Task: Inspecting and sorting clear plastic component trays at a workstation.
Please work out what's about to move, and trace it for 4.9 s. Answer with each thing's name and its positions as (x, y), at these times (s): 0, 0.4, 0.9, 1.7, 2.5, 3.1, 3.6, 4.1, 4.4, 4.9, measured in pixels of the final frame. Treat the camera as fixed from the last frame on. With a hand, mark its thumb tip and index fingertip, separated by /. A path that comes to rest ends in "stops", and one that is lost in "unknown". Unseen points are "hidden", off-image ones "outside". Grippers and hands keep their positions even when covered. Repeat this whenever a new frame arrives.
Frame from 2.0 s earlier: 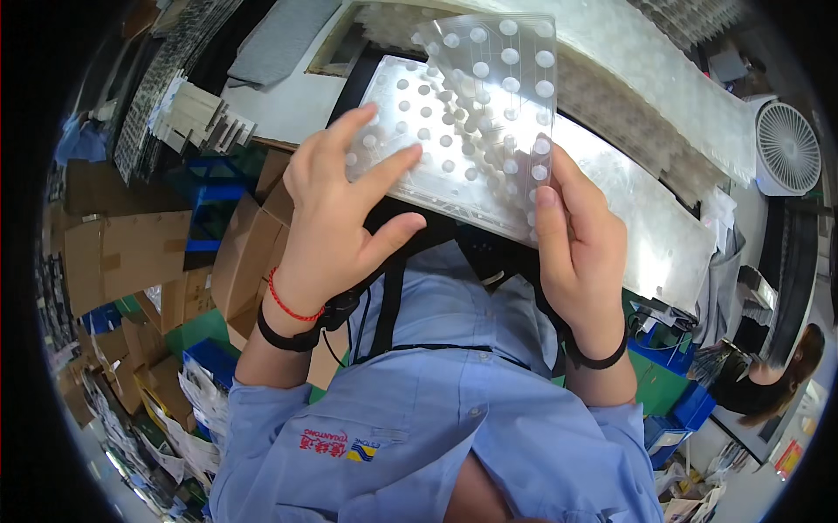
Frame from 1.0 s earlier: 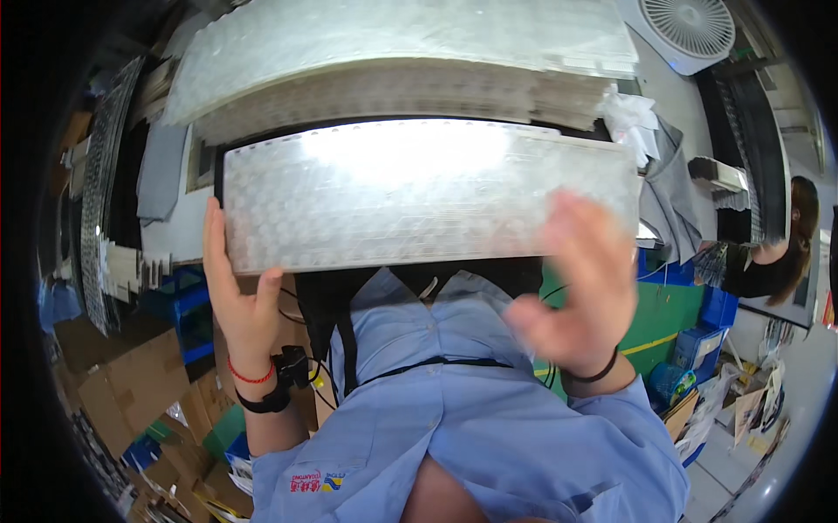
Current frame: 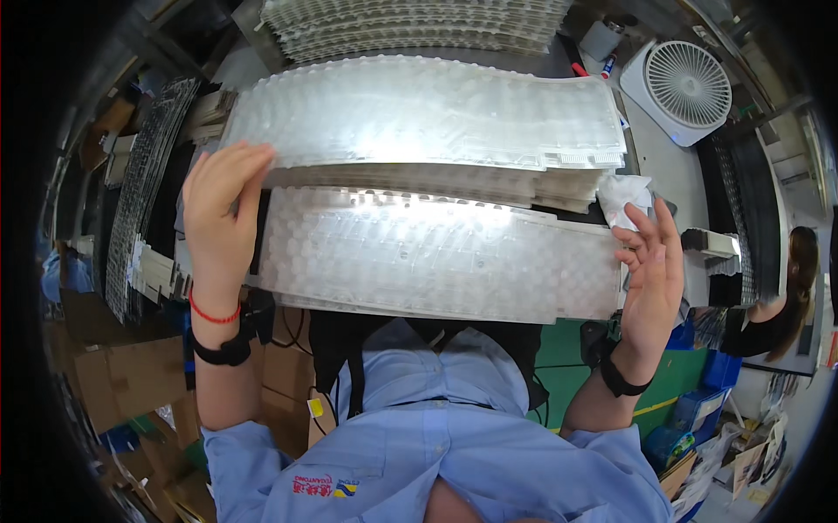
clear dotted plastic sheet: (426, 115) (428, 162) (443, 256) (441, 249) (442, 247) (449, 247) (449, 243) (450, 241) stops
left hand: (253, 185)/(264, 142) (241, 221)/(267, 187) (295, 317)/(280, 264) (302, 299)/(278, 245) (295, 300)/(270, 243) (294, 295)/(268, 242) (301, 299)/(277, 244) (300, 298)/(278, 246) (293, 294)/(280, 257) (272, 275)/(271, 276)
right hand: (657, 241)/(656, 202) (676, 242)/(646, 204) (628, 274)/(640, 234) (643, 271)/(644, 258) (632, 268)/(636, 252) (648, 266)/(643, 258) (660, 265)/(657, 257) (661, 261)/(657, 254) (652, 265)/(652, 242) (659, 268)/(662, 241)

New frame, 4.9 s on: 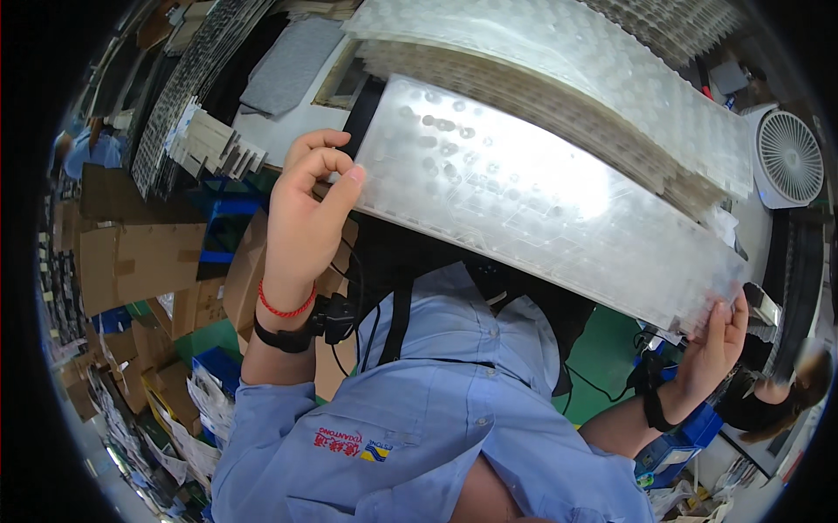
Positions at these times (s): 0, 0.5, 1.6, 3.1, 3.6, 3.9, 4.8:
clear dotted plastic sheet: (543, 196) (536, 197) (547, 204) (556, 217) (561, 216) (567, 217) (556, 220)
clear dotted plastic sheet: (570, 46) (570, 46) (570, 46) (570, 46) (570, 46) (570, 46) (567, 104)
left hand: (359, 176)/(355, 176) (391, 189)/(374, 124) (388, 217)/(359, 118) (478, 327)/(506, 218) (469, 301)/(512, 220) (460, 298)/(509, 218) (336, 94)/(378, 78)
right hand: (726, 307)/(734, 284) (696, 297)/(719, 274) (669, 325)/(717, 262) (579, 321)/(616, 246) (576, 332)/(603, 265) (563, 339)/(583, 308) (759, 320)/(735, 261)

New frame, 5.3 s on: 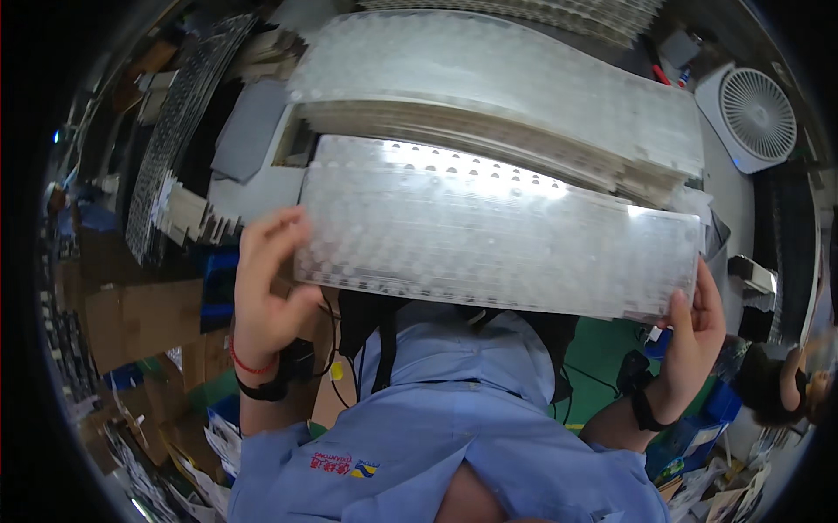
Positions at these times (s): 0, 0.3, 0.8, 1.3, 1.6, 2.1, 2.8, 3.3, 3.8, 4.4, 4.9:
clear dotted plastic sheet: (491, 238) (489, 249) (495, 260) (492, 240) (490, 247) (494, 250) (491, 254) (494, 250) (496, 249) (498, 242) (496, 243)
left hand: (319, 276)/(311, 239) (297, 249)/(292, 248) (286, 248)/(290, 259) (298, 250)/(291, 263) (302, 268)/(313, 291) (292, 259)/(318, 280) (289, 256)/(319, 279) (294, 260)/(326, 278) (290, 260)/(325, 273) (294, 264)/(331, 275) (252, 263)/(332, 273)
right hand: (675, 290)/(693, 255) (683, 285)/(687, 266) (709, 284)/(707, 278) (686, 269)/(687, 258) (686, 278)/(689, 264) (703, 281)/(705, 271) (706, 298)/(704, 287) (705, 292)/(700, 284) (697, 290)/(696, 279) (714, 298)/(710, 290) (707, 292)/(702, 284)

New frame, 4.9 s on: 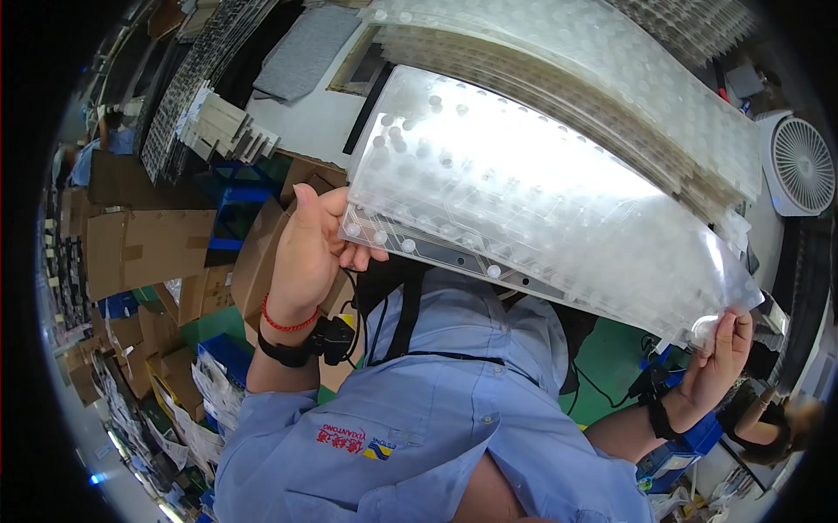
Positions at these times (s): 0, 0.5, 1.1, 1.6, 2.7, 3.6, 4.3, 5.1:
clear dotted plastic sheet: (543, 220) (550, 216) (524, 215) (546, 223) (563, 204) (570, 216) (631, 223) (602, 214)
left hand: (295, 180)/(383, 209) (342, 188)/(380, 212) (328, 185)/(373, 208) (357, 192)/(381, 210) (480, 181)/(491, 126) (449, 327)/(420, 261) (358, 121)/(366, 85) (328, 180)/(369, 104)
right hand: (734, 320)/(731, 310) (740, 325)/(740, 317) (735, 323)/(735, 312) (724, 320)/(727, 308) (702, 320)/(718, 288) (716, 299)/(737, 266) (719, 310)/(725, 270) (725, 332)/(722, 275)

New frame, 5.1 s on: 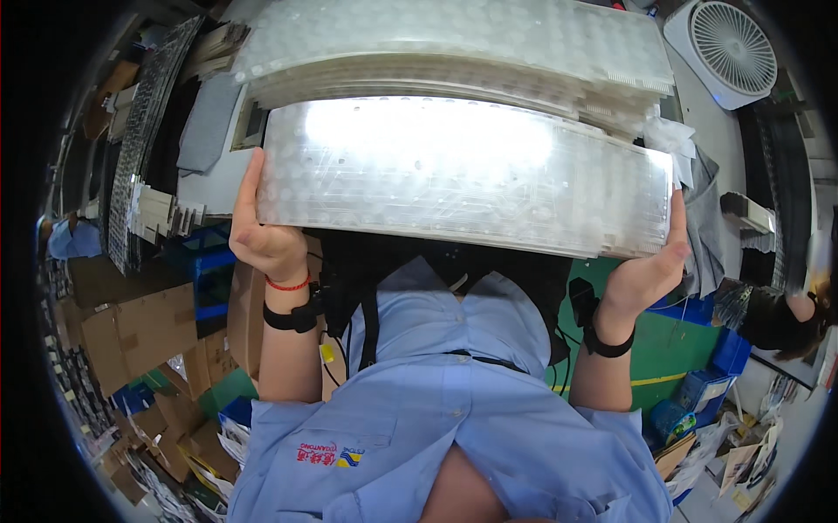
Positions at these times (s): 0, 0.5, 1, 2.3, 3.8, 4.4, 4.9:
clear dotted plastic sheet: (458, 26) (458, 26) (461, 82) (462, 163) (457, 178) (451, 179) (454, 163)
left hand: (233, 234)/(260, 154) (249, 98)/(243, 35) (215, 146)/(238, 117) (225, 186)/(225, 187) (253, 204)/(246, 186) (251, 205)/(243, 185) (252, 196)/(240, 173)
right hand: (692, 249)/(672, 188) (733, 242)/(726, 195) (720, 210)/(701, 170) (714, 223)/(711, 213) (685, 206)/(688, 186) (675, 199)/(679, 177) (661, 209)/(679, 181)

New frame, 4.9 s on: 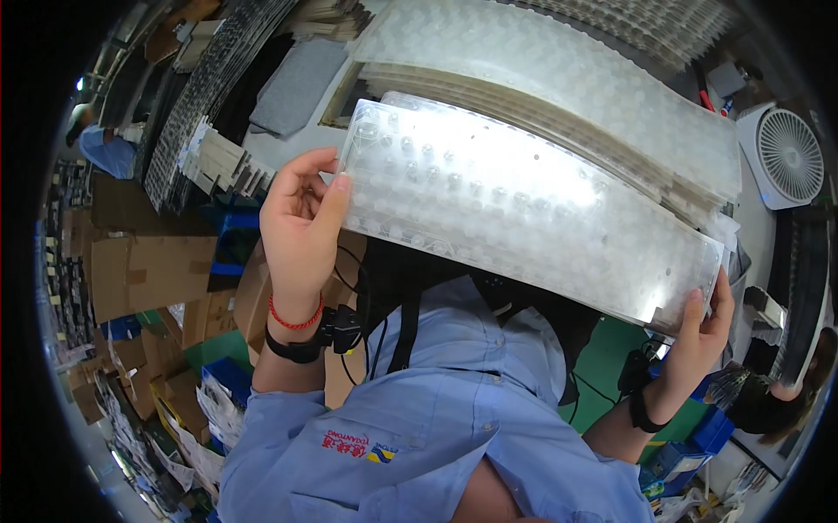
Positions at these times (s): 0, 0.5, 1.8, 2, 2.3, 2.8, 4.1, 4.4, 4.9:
clear dotted plastic sheet: (530, 203) (535, 204) (543, 224) (540, 223) (545, 227) (543, 225) hidden hidden hidden
clear dotted plastic sheet: (557, 59) (557, 59) (557, 59) (557, 59) (557, 59) (557, 59) (513, 218) (511, 211) (522, 208)
left hand: (345, 180)/(336, 151) (421, 164)/(420, 117) (300, 175)/(350, 125) (299, 195)/(348, 134) (299, 186)/(339, 134) (348, 76)/(391, 33) (280, 148)/(306, 110) (293, 162)/(314, 131) (315, 208)/(314, 178)
right hand: (699, 293)/(718, 271) (701, 293)/(717, 268) (724, 335)/(719, 277) (717, 335)/(714, 280) (711, 334)/(713, 285) (734, 348)/(737, 299) (669, 325)/(716, 272) (641, 340)/(703, 275) (683, 307)/(716, 270)

